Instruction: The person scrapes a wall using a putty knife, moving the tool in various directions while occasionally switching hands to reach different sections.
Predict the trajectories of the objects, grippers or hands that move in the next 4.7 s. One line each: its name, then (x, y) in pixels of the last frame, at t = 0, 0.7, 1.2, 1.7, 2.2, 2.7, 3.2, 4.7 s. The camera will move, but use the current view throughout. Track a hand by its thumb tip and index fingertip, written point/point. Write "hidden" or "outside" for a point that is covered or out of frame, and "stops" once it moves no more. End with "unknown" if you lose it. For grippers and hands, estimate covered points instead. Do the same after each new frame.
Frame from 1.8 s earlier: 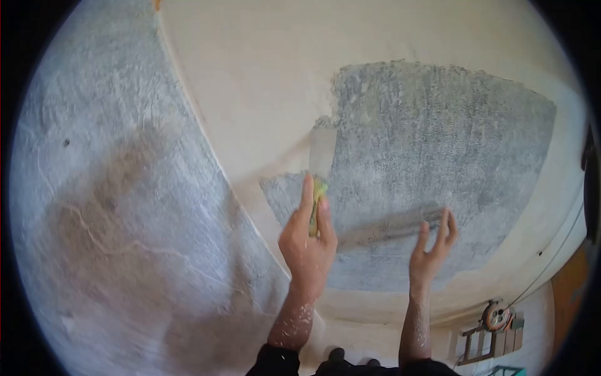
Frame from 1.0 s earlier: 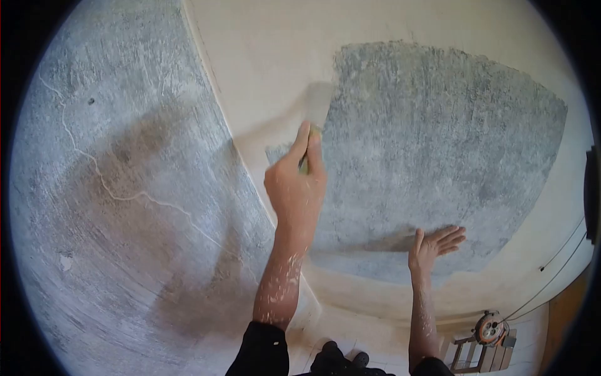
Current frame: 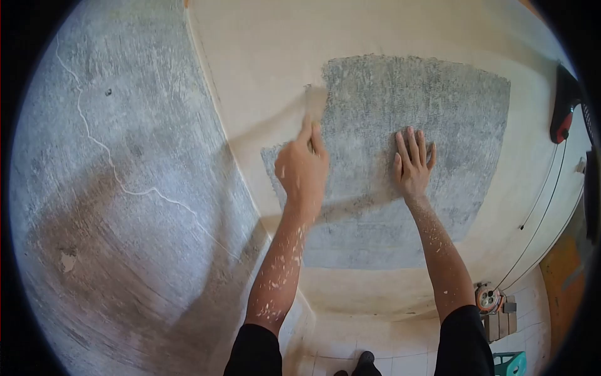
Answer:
putty knife with yellow-green handle: (313, 120) (308, 118) (309, 104) (306, 103) (309, 102) (312, 90) (319, 101) (315, 99)
left hand: (316, 127)/(307, 118) (312, 125)/(304, 120) (315, 111)/(305, 106) (313, 112)/(304, 108) (319, 111)/(308, 105) (320, 102)/(312, 93) (326, 109)/(319, 103) (321, 106)/(309, 101)
right hand: (399, 151)/(400, 131) (399, 153)/(400, 133) (400, 154)/(400, 134) (400, 154)/(401, 134) (400, 152)/(401, 132) (399, 154)/(400, 134) (400, 152)/(400, 132) (399, 206)/(420, 188)

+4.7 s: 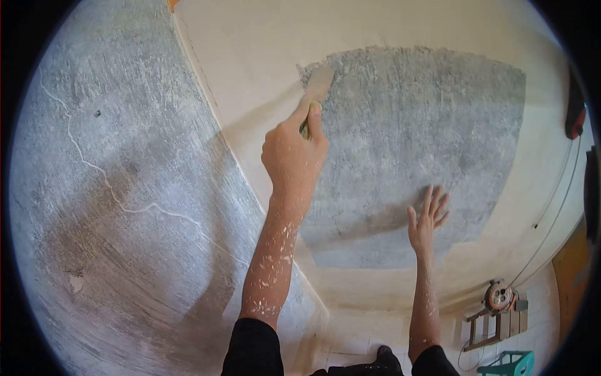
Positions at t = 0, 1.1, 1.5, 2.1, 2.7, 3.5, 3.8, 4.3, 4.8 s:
putty knife with yellow-green handle: (313, 102) (313, 94) (337, 98) (331, 92) (317, 90) (319, 120) (321, 126) (322, 115) (322, 95)
left hand: (319, 109)/(307, 103) (318, 101)/(304, 98) (338, 97)/(321, 94) (335, 96)/(320, 94) (323, 93)/(309, 91) (325, 134)/(311, 124) (328, 136)/(314, 130) (326, 122)/(313, 117) (333, 101)/(314, 100)
right hand: (410, 209)/(432, 189) (406, 220)/(421, 197) (406, 220)/(418, 198) (410, 226)/(418, 204) unknown

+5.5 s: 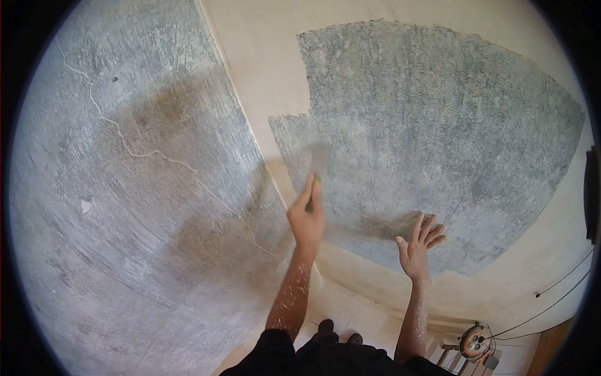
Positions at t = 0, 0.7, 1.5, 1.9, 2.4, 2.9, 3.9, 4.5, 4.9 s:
putty knife with yellow-green handle: (316, 177) (302, 163) (287, 102) (278, 121) (294, 147) (290, 134) (284, 115) (303, 159) (296, 147)
left hand: (320, 187)/(311, 176) (303, 171)/(295, 156) (291, 115)/(283, 103) (280, 131)/(275, 123) (296, 157)/(290, 147) (292, 145)/(286, 137) (286, 124)/(282, 117) (303, 162)/(296, 150) (299, 153)/(293, 142)

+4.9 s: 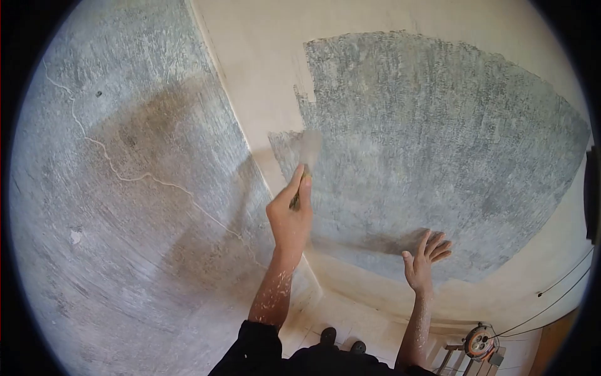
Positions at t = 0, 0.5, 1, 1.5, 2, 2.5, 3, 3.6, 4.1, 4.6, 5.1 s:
putty knife with yellow-green handle: (303, 169) (307, 148) (296, 118) (302, 149) (275, 63) (296, 189) (303, 155) (294, 138) (285, 122) (283, 140) (271, 121)
left hand: (308, 177)/(299, 163) (310, 161)/(302, 147) (303, 129)/(293, 117) (302, 154)/(294, 141) (280, 80)/(272, 71) (300, 195)/(306, 202) (294, 157)/(302, 174) unknown

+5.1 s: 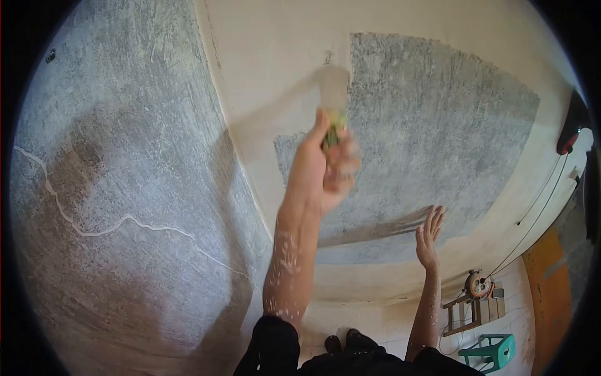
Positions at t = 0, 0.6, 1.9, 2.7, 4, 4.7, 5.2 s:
putty knife with yellow-green handle: (333, 111) (343, 127) (353, 117) (353, 91) (351, 151) (354, 131) (340, 215)
left hand: (322, 106)/(341, 134) (327, 124)/(345, 151) (340, 107)/(360, 132) (340, 90)/(359, 112) (340, 147)/(355, 173) (343, 127)/(359, 148) (332, 217)/(352, 224)

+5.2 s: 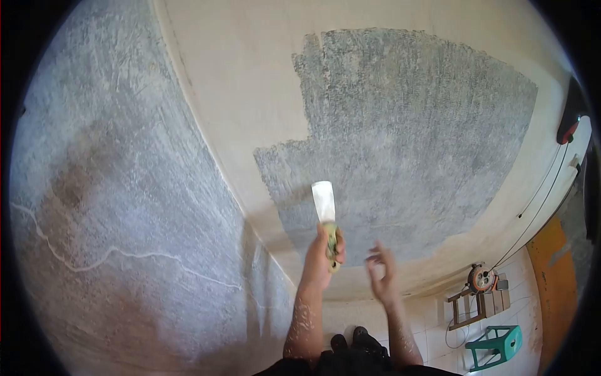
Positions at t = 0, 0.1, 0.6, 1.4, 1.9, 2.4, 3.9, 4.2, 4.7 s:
putty knife with yellow-green handle: (328, 225) (336, 232) (352, 217) (343, 111) (345, 64) (341, 69) (347, 63) (336, 68) (316, 72)
left hand: (320, 228)/(341, 233) (329, 233)/(345, 237) (338, 231)/(350, 229) (267, 225)/(268, 225) (269, 233)/(270, 232) (277, 229)/(273, 230) (281, 237)/(282, 237) (286, 242)/(289, 243) (310, 247)/(308, 246)
right hand: (366, 267)/(378, 240) (345, 275)/(360, 245) (354, 239)/(360, 215) (357, 158)/(348, 115) (363, 114)/(354, 78) (367, 103)/(354, 74) (363, 88)/(358, 71) (352, 100)/(347, 78) (332, 98)/(324, 78)

